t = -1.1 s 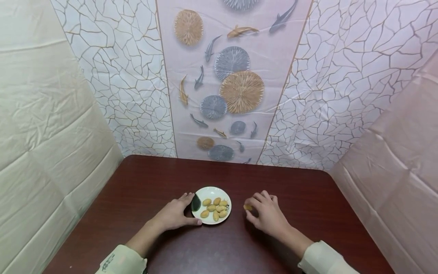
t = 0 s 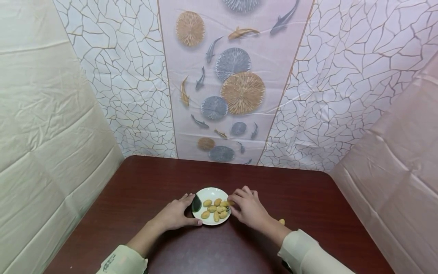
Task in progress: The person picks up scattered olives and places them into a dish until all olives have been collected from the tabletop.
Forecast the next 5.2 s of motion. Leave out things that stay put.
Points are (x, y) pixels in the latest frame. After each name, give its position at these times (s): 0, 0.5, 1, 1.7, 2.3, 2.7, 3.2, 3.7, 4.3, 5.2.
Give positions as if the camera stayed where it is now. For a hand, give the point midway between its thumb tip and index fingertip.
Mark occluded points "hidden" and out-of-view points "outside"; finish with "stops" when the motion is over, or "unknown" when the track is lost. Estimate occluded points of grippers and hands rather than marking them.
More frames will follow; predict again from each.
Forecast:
yellow olive: (231, 203) (225, 200) (225, 198) (221, 198) stops
right hand: (233, 204) (230, 199) (229, 198) (232, 196) (242, 203) (253, 205) (263, 210) (274, 215) (280, 220) (277, 220)

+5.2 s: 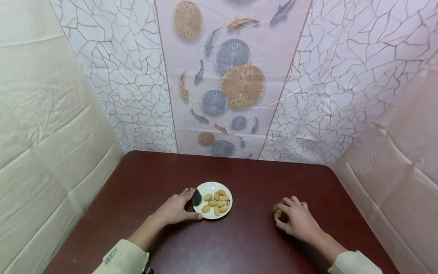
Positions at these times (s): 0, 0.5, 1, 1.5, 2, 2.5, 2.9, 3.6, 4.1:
yellow olive: (277, 215) (265, 207) (248, 201) (231, 199) (220, 195) (215, 191) stops
right hand: (277, 215) (265, 209) (249, 203) (233, 200) (223, 196) (216, 191) stops

